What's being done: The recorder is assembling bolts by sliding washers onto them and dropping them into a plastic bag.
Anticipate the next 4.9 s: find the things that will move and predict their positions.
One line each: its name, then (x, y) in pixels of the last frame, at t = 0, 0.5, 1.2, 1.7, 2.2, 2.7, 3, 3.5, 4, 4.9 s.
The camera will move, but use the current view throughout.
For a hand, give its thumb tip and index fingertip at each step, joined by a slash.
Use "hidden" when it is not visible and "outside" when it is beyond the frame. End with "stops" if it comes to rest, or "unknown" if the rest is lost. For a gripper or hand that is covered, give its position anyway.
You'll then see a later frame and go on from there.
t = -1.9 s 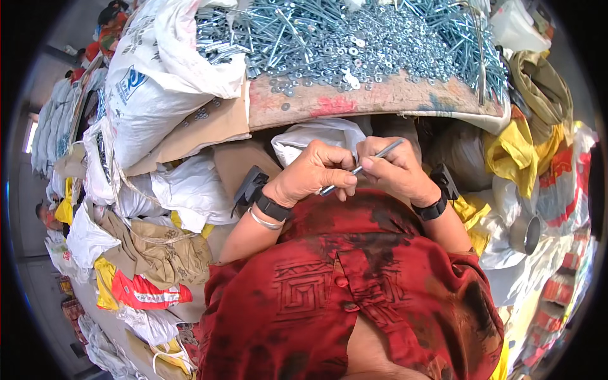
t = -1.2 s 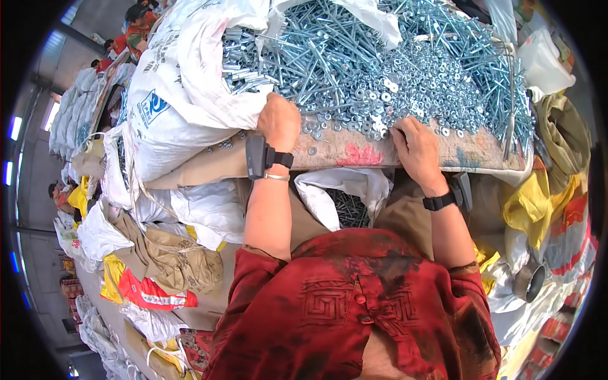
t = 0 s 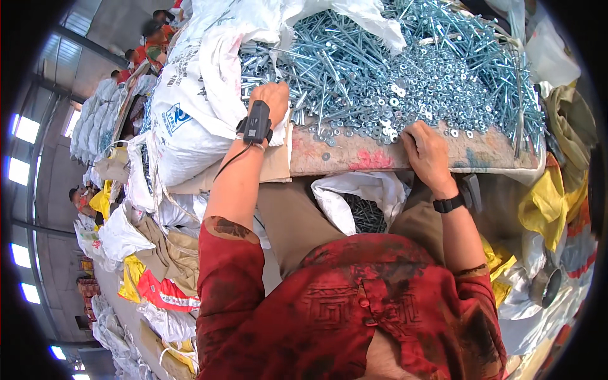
bunch of short metal sleeves: hidden (264, 94) (283, 98) (295, 101) (305, 130) (296, 148) (314, 152) (362, 179) (370, 193) (343, 173)
long steel bolt: hidden hidden hidden hidden hidden (352, 108) (365, 158) (374, 170) (382, 174) (349, 144)
left hand: (279, 92)/(278, 94) (268, 70)/(273, 77) (304, 114)/(298, 108) (295, 87)/(300, 100) (302, 123)/(318, 119) (290, 137)/(303, 132) (303, 134)/(316, 133) (371, 161)/(378, 166) (389, 200)/(389, 198) (360, 175)/(358, 171)
right hand: (405, 136)/(410, 136) (406, 135)/(410, 134) (407, 133)/(410, 133) (406, 133)/(408, 133) (342, 135)/(332, 127) (356, 105)/(354, 102) (365, 163)/(368, 158) (385, 181)/(391, 167) (421, 147)/(418, 136) (413, 141)/(419, 138)

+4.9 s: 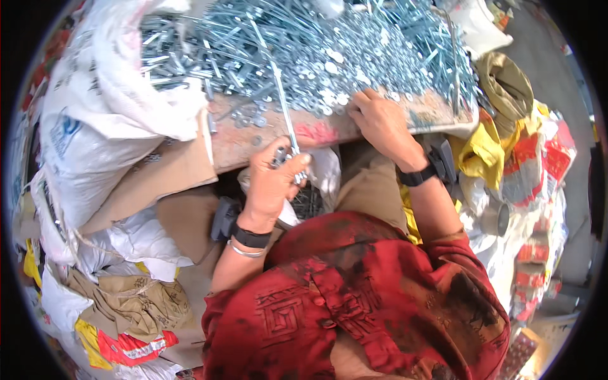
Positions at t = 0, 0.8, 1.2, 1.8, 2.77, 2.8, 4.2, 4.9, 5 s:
bunch of short metal sleeves: (284, 157) (306, 174) (317, 182) (285, 178) (316, 171) (316, 171) (279, 156) (309, 180) (316, 189)
long steel bolt: (288, 122) (335, 147) (344, 152) (300, 123) (336, 138) (336, 139) (296, 130) (334, 145) (338, 152)
small steel washer: hidden hidden (373, 131) (297, 149) hidden hidden hidden hidden hidden
left hand: (307, 156)/(302, 152) (321, 172)/(318, 166) (318, 176)/(322, 163) (301, 165)/(300, 148) (320, 170)/(317, 156) (323, 171)/(321, 156) (293, 149)/(286, 137) (306, 170)/(306, 158) (316, 177)/(319, 166)
right hand: (354, 111)/(360, 107) (372, 112)/(379, 121) (376, 125)/(370, 124) (277, 119)/(280, 111) (351, 102)/(348, 93) (355, 109)/(350, 97) (331, 119)/(296, 112) (325, 134)/(325, 141) (327, 153)/(338, 159)

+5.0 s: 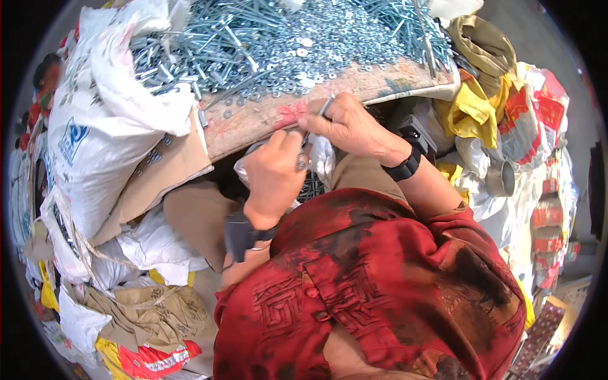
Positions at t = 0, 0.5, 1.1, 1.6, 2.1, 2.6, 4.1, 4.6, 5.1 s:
bunch of short metal sleeves: (302, 160) (259, 144) (254, 139) (249, 140) (266, 146) (236, 145) (267, 143) (296, 155) (293, 147)
long steel bolt: hidden hidden hidden (313, 86) (306, 98) (269, 118) (261, 108) (320, 126) (308, 113)
small steel washer: hidden hidden hidden hidden hidden hidden hidden (338, 102) (305, 135)
left hand: (301, 149)/(300, 137) (265, 127)/(269, 126) (251, 128)/(263, 119) (244, 126)/(257, 116) (292, 144)/(295, 134) (222, 126)/(238, 118) (282, 129)/(282, 130) (306, 153)/(300, 144) (314, 149)/(310, 147)
right hand: (303, 123)/(318, 129) (296, 84)/(300, 81) (293, 61)/(293, 59) (334, 72)/(323, 73) (336, 55)/(320, 66) (314, 103)/(307, 123) (331, 94)/(333, 88) (341, 97)/(333, 100) (359, 62)/(361, 60)

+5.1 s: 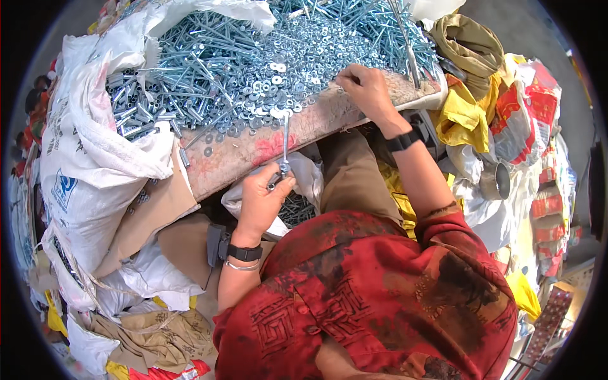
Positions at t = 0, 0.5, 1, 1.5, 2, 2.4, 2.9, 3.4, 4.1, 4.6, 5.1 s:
bunch of short metal sleeves: (275, 180) (275, 173) (283, 179) (264, 182) (248, 176) (244, 180) (239, 185) (233, 191) (223, 182) (223, 187) (202, 189)
long steel bolt: (286, 144) (279, 143) (294, 145) (283, 141) (250, 157) (291, 144) (328, 181) hidden hidden hidden hidden
long steel bolt: hidden hidden hidden hidden hidden hidden hidden hidden (251, 133) (257, 149) (230, 175)
left hand: (295, 181)/(292, 179) (288, 174)/(286, 171) (296, 181)/(296, 170) (282, 179)/(276, 168) (257, 168)/(251, 167) (287, 176)/(275, 170) (279, 189)/(277, 181) (220, 172)/(234, 166) (211, 168)/(222, 150) (204, 169)/(217, 160) (188, 171)/(199, 166)
right hand: (337, 82)/(339, 79) (346, 81)/(348, 81) (297, 113)/(298, 111) (274, 160)/(267, 159) (269, 131)/(247, 130) (277, 140)/(286, 145) (313, 188)/(328, 184) (243, 109)/(246, 105) (257, 122)/(256, 119) (301, 109)/(283, 116) (258, 183)/(268, 190)

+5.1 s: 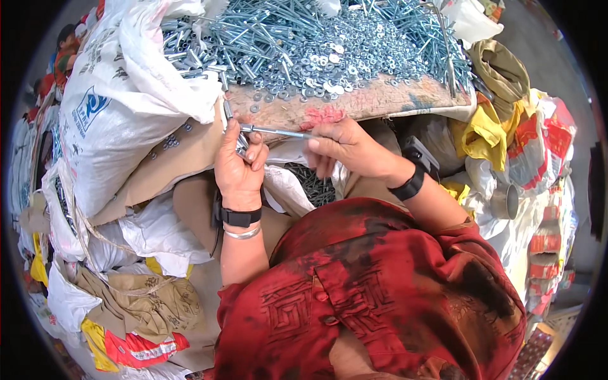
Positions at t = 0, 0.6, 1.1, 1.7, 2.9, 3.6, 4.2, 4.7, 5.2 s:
bunch of short metal sleeves: (241, 142) (267, 158) (263, 147) (316, 155) (308, 147) (308, 150) (309, 150) (314, 150) (305, 148)
long steel bolt: (277, 132) (257, 122) (247, 119) (326, 122) (314, 113) (319, 121) (320, 121) (325, 118) (315, 116)
left hand: (231, 122)/(244, 119) (276, 136)/(287, 146) (264, 123)/(273, 132) (335, 155)/(329, 159) (330, 144)/(325, 147) (320, 150)/(308, 152) (320, 151)/(309, 150) (332, 147)/(325, 150) (321, 149)/(315, 151)
right hand: (308, 143)/(313, 154) (260, 125)/(264, 118) (292, 102)/(291, 98) (384, 85)/(373, 78) (361, 92)/(366, 92) (362, 90)/(365, 88) (373, 82)/(373, 81) (368, 91)/(365, 82) (367, 85)/(369, 82)

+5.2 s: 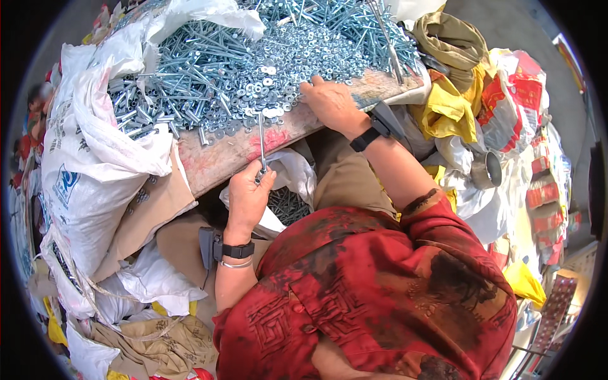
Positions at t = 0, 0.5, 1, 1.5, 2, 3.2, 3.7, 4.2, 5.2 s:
bunch of short metal sleeves: (259, 176) (268, 178) (274, 177) (276, 179) (268, 175) (273, 179) (258, 178) (232, 177) (231, 173)
long steel bolt: (262, 143) (272, 148) (279, 146) (290, 153) (270, 143) (287, 148) (264, 142) (233, 133) (298, 182)
small steel washer: hidden hidden hidden (301, 132) (272, 166) (280, 170) (259, 165) (237, 161) hidden
left hand: (274, 173)/(270, 176) (279, 176)/(267, 181) (284, 176)/(273, 177) (286, 177)/(275, 177) (285, 172)/(283, 174) (283, 181)/(273, 178) (280, 172)/(276, 160) (248, 162)/(243, 164) (248, 164)/(253, 166)
right hand: (309, 98)/(311, 94) (309, 99)/(308, 97) (305, 96)/(309, 94) (302, 118)/(297, 131) (336, 84)/(343, 79) (293, 118)/(292, 119) (256, 163)/(248, 151) (248, 121)/(228, 137) (294, 186)/(301, 180)

